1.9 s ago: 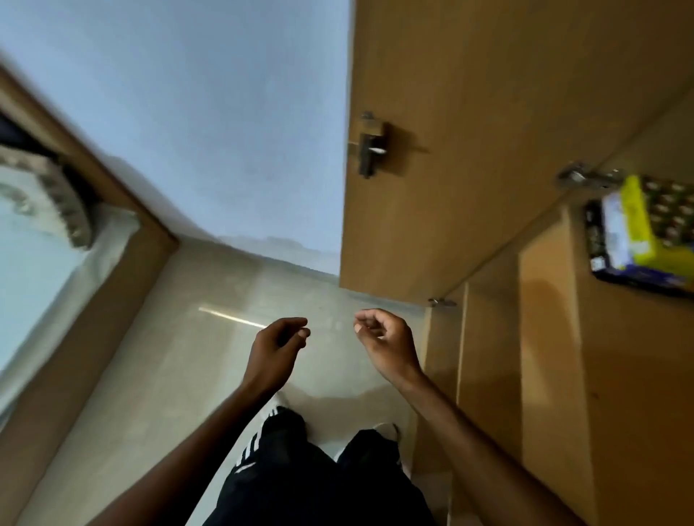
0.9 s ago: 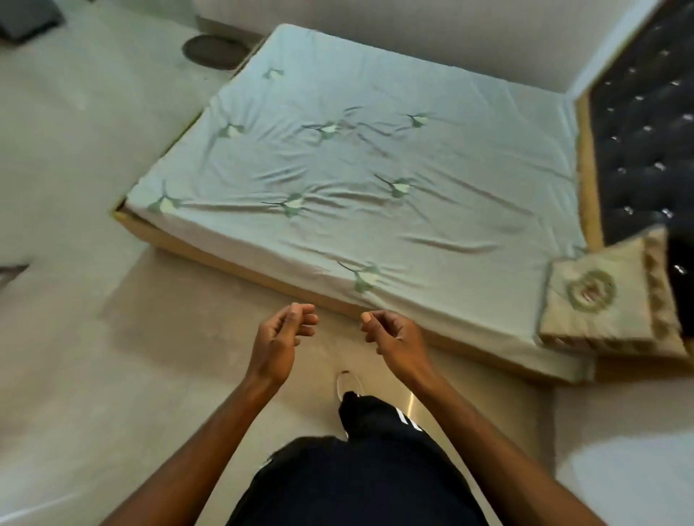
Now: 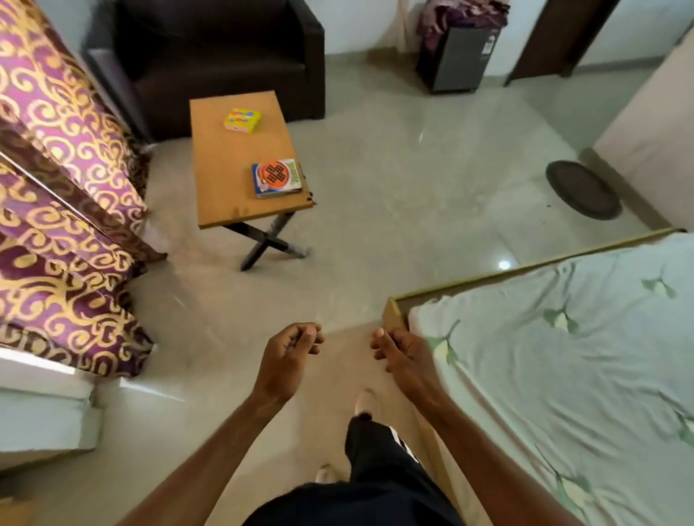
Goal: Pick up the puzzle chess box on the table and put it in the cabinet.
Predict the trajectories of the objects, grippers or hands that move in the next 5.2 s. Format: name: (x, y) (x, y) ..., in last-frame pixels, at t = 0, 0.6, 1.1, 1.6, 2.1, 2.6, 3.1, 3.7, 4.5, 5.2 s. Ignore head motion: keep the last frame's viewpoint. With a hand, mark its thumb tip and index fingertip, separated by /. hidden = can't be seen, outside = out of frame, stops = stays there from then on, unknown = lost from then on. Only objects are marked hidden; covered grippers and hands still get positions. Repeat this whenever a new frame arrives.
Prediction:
Brainvita puzzle box: (276, 177) (276, 177) (276, 177) (280, 177) (277, 182) (270, 174) (249, 194) (188, 426) outside hidden
left hand: (311, 331)/(323, 332) (264, 166)/(268, 163) (251, 142)/(255, 147) (265, 161)/(263, 159) (259, 166)/(259, 171) (252, 162)/(249, 161) (244, 177)/(226, 178) (229, 429)/(182, 487) unknown
right hand: (379, 331)/(373, 346) (301, 147)/(301, 155) (276, 148)/(273, 150) (278, 169)/(282, 174) (287, 172)/(297, 172) (281, 162)/(285, 162) (273, 166)/(267, 158) (211, 350)/(173, 349) unknown

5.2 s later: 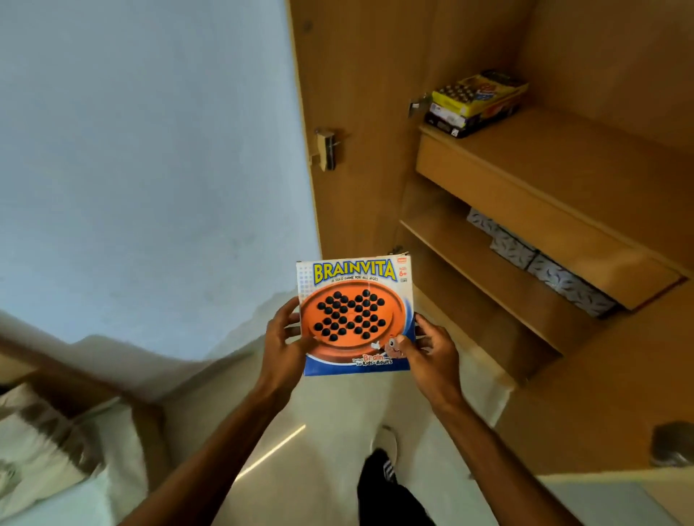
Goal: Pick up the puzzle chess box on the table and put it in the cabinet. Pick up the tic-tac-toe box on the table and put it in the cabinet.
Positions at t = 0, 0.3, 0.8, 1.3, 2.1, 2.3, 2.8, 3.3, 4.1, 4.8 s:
Brainvita puzzle box: (356, 314) (413, 244) (469, 169) (485, 122) (470, 102) (470, 102) (470, 102) hidden hidden hidden
left hand: (314, 339)/(300, 301) (390, 228)/(386, 202) (456, 135)/(451, 115) (478, 96)/(477, 83) (468, 90)/(473, 84) (453, 130)/(456, 124) (385, 230)/(383, 218) (273, 386)/(260, 377) outside unknown
right hand: (394, 339)/(407, 320) (452, 238)/(460, 226) (501, 149)/(508, 143) (513, 97)/(518, 91) (498, 104)/(501, 92) (488, 123)/(483, 118) (406, 204)/(399, 205) (275, 325)/(266, 328) outside unknown

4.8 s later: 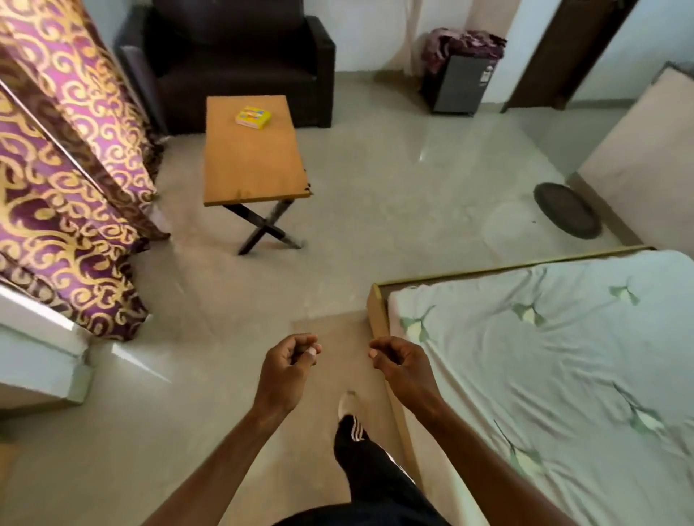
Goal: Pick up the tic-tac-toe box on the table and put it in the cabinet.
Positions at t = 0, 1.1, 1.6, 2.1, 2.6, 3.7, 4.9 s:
yellow tic-tac-toe box: (253, 117) (253, 117) (253, 117) (255, 115) (258, 115) (291, 160) outside
left hand: (313, 354)/(319, 343) (237, 95)/(239, 89) (244, 90)/(244, 95) (246, 108)/(235, 108) (257, 106)/(255, 106) (316, 154)/(307, 164) outside
right hand: (372, 353)/(369, 346) (266, 86)/(265, 87) (259, 83)/(259, 82) (257, 111)/(258, 113) (265, 110)/(262, 111) (288, 140)/(279, 133) outside

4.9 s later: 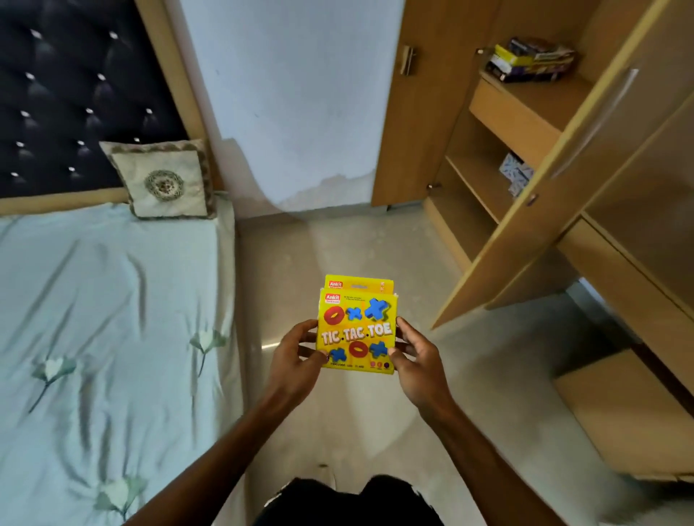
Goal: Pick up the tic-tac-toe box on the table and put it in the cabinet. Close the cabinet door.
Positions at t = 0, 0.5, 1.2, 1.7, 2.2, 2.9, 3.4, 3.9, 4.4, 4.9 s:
yellow tic-tac-toe box: (358, 325) (353, 187) (412, 106) (499, 79) (542, 40) (540, 30) stops
left hand: (320, 356)/(322, 326) (327, 196)/(328, 182) (392, 103)/(397, 95) (480, 76)/(488, 66) (530, 36)/(534, 25) (521, 44)/(532, 19) (516, 45)/(518, 42) (477, 85)/(482, 83) (452, 95)/(457, 92) (484, 122)/(492, 119)
right hand: (392, 350)/(395, 317) (376, 200)/(379, 182) (424, 115)/(432, 106) (506, 88)/(515, 78) (548, 46)/(554, 38) (534, 42)/(544, 30) (535, 43)/(538, 38) (499, 86)/(499, 85) (467, 99)/(470, 98) (501, 126)/(506, 124)

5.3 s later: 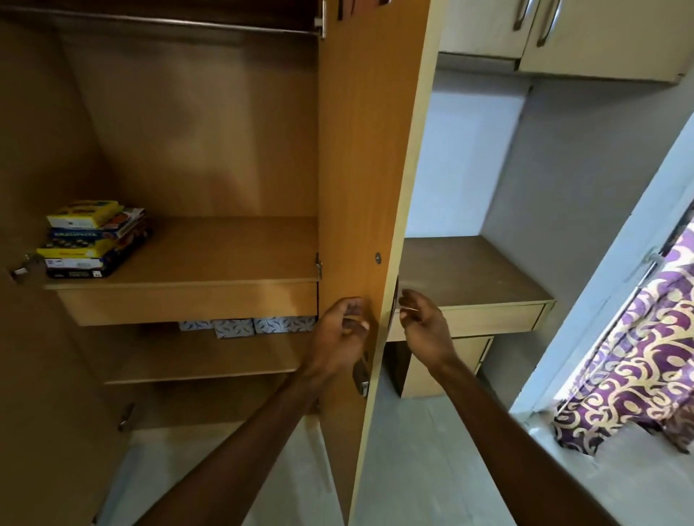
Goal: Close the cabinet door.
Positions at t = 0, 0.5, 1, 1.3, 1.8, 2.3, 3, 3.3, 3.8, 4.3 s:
wooden cabinet door with keyhole: (369, 239) (315, 235) (235, 189) (220, 166) (226, 141) (213, 129) outside stops
wooden cabinet door with latch and poster: (38, 380) (38, 380) (38, 380) (38, 380) (38, 380) (38, 380) (38, 380) (38, 380) outside outside
left hand: (367, 324)/(367, 301) (304, 344)/(308, 315) (162, 300)/(164, 278) (139, 277)/(150, 257) (150, 248)/(158, 230) (159, 232)/(164, 215) (91, 333)/(89, 316) outside outside outside
right hand: (403, 314)/(396, 294) (327, 317)/(320, 305) (188, 289)/(194, 285) (162, 264)/(169, 264) (164, 236)/(169, 236) (170, 225)/(173, 223) (146, 292)/(141, 290) (1, 340)/outside outside outside

